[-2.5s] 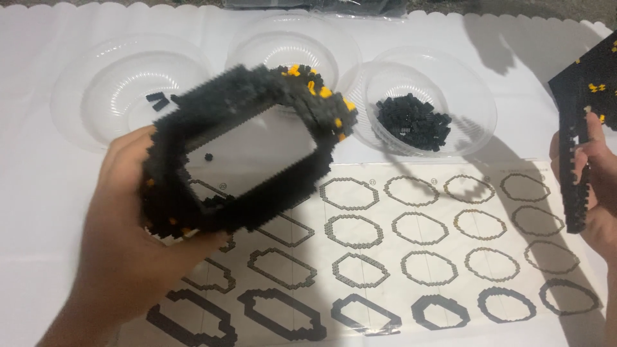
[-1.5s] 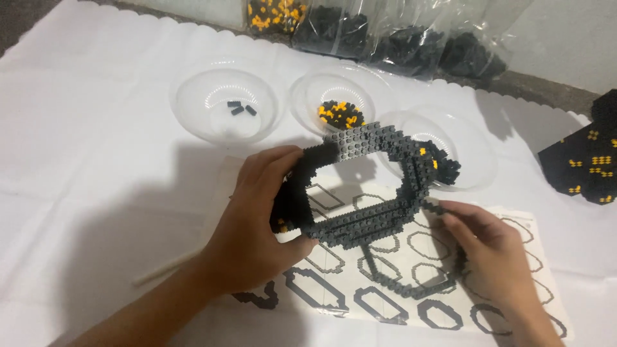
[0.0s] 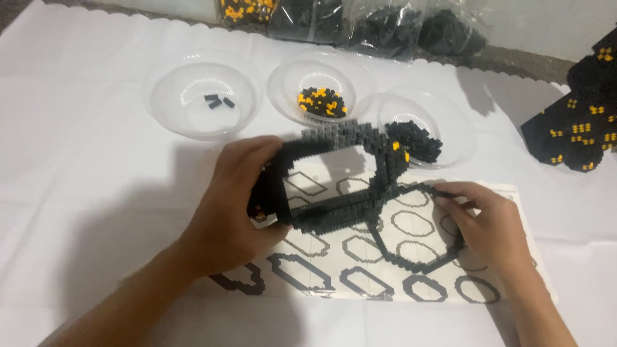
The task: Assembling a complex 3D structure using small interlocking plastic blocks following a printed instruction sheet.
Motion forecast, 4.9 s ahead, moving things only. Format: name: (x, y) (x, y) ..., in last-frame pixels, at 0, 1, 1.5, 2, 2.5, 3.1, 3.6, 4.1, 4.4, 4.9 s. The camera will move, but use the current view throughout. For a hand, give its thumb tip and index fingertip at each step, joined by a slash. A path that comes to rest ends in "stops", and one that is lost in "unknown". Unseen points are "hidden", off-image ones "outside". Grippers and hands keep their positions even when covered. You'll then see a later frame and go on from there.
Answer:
black and yellow hollow block structure: (328, 177) (329, 174) (342, 197) (340, 202) (339, 204) (337, 203) (311, 159) (299, 143) (305, 157) (316, 176)
thin black block ring: (415, 227) (438, 232) stops
left hand: (283, 222)/(283, 148) (294, 224)/(283, 143) (303, 241)/(299, 159) (292, 242)/(302, 161) (292, 240)/(307, 163) (291, 239)/(302, 164) (272, 203)/(269, 128) (261, 193)/(251, 112) (267, 202)/(258, 124) (284, 206)/(282, 145)
right hand: (445, 203)/(435, 189) (440, 200)/(439, 182) (399, 231)/(418, 168) (400, 232)/(412, 183) (396, 234)/(403, 190) (392, 238)/(401, 188) (417, 206)/(427, 176) (387, 173)/(386, 147) (379, 185)/(381, 154) (385, 182)/(387, 162)

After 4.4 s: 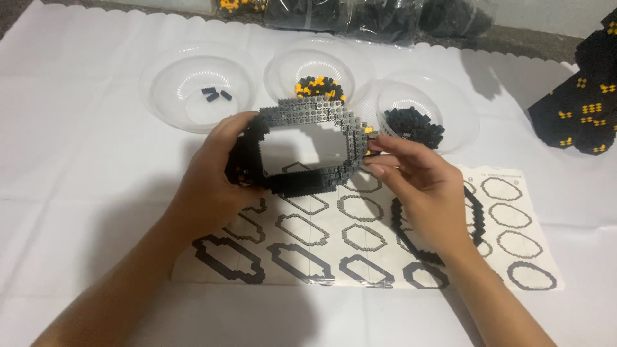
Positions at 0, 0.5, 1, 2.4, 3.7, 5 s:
black and yellow hollow block structure: (301, 147) (313, 165) (320, 165) (367, 203) (323, 180) (322, 177)
left hand: (265, 193)/(252, 114) (281, 196)/(276, 134) (283, 200)/(275, 129) (308, 192)/(304, 140) (298, 207)/(284, 183) (298, 204)/(290, 161)
right hand: (375, 172)/(377, 141) (384, 170)/(385, 149) (386, 170)/(385, 152) (379, 166)/(342, 165) (389, 160)/(359, 170) (378, 208)/(359, 172)

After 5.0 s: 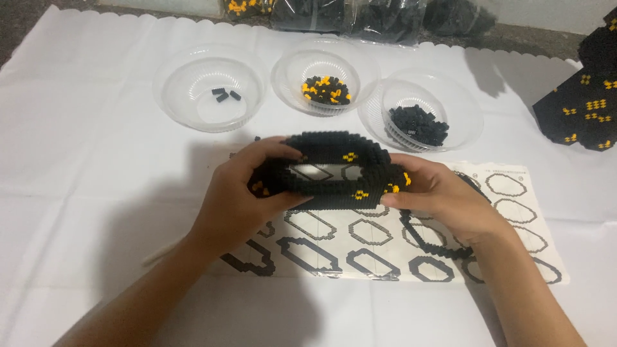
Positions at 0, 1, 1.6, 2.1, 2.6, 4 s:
black and yellow hollow block structure: (328, 173) (335, 160) (339, 176) (339, 193) (304, 178) (344, 235)
left hand: (305, 198)/(298, 156) (289, 151)/(298, 150) (288, 198)/(295, 141) (303, 226)/(310, 151) (266, 218)/(279, 141) (313, 290)/(334, 188)
right hand: (382, 202)/(363, 168) (412, 177)/(422, 144) (407, 190)/(387, 136) (389, 221)/(375, 155) (414, 203)/(392, 164) (418, 186)/(400, 163)

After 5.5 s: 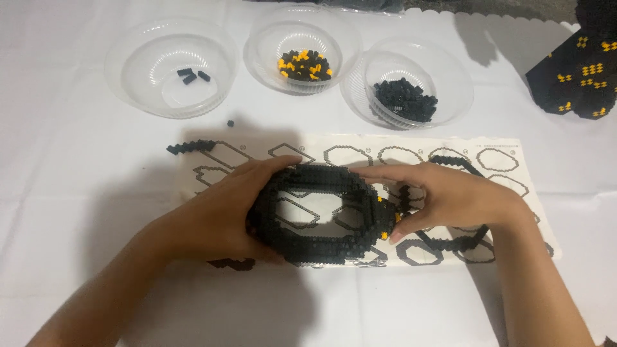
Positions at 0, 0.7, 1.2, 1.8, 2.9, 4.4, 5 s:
black and yellow hollow block structure: (320, 215) (319, 253) (326, 281) (318, 279) (345, 275) stops
thin black block ring: (445, 203) (445, 203) (445, 203) (445, 202) (508, 240) (388, 199) (372, 180)
left hand: (286, 271)/(302, 160) (264, 300)/(300, 192) (277, 315)/(318, 223) (257, 301)/(311, 222) (259, 204)/(271, 178) (309, 263)/(300, 263) (302, 238)/(290, 246)
right hand: (389, 238)/(350, 172) (395, 266)/(344, 216) (394, 285)/(345, 238) (497, 201)/(493, 187) (570, 230)/(561, 245) (464, 261)/(470, 255) (446, 250)/(454, 225)

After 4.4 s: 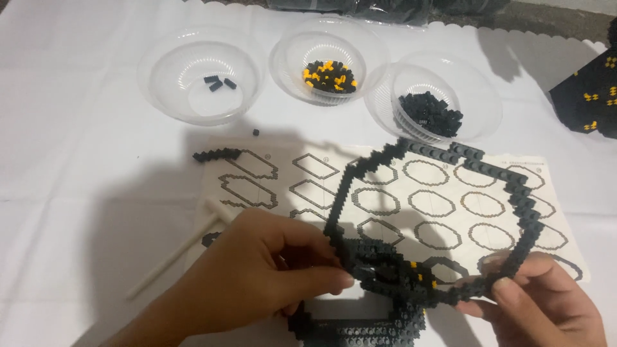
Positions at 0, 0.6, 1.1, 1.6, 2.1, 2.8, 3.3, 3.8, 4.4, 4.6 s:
thin black block ring: (432, 222) (412, 203) (411, 211) (414, 232) (413, 216) (404, 197) (406, 200) (402, 196) (404, 199) (409, 198)
left hand: (348, 285)/(338, 284) (338, 257)/(324, 264) (340, 260)/(332, 259) (318, 269)/(319, 270) (344, 257)/(336, 259) (337, 243)/(333, 249) (344, 248)/(327, 256) (341, 247)/(328, 254) (344, 251)/(330, 256) (353, 261)/(327, 258)
right hand: (498, 285)/(505, 278) (476, 271)/(485, 245) (472, 273)/(471, 262) (481, 290)/(475, 299) (471, 284)/(473, 263) (464, 251)/(465, 232) (464, 254)/(467, 239) (462, 246)/(461, 224) (464, 250)/(463, 228) (466, 255)/(469, 237)

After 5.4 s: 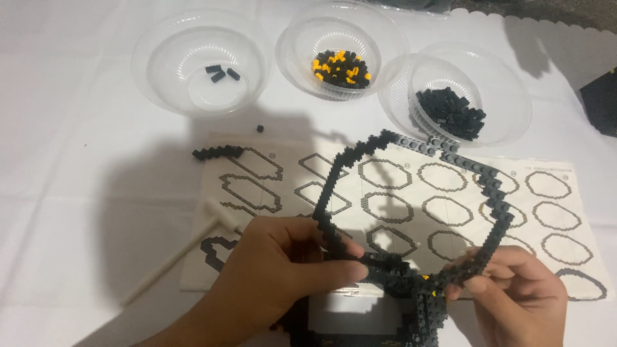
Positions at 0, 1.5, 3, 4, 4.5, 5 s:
thin black block ring: (413, 212) (419, 218) (415, 213) (359, 310) stops
left hand: (362, 272)/(360, 253) (347, 264)/(348, 220) (337, 265)/(325, 202) outside/(302, 305) outside/(285, 291) outside/(280, 284)
right hand: (468, 277)/(477, 261) (486, 278)/(485, 260) (499, 274)/(499, 247) outside outside unknown

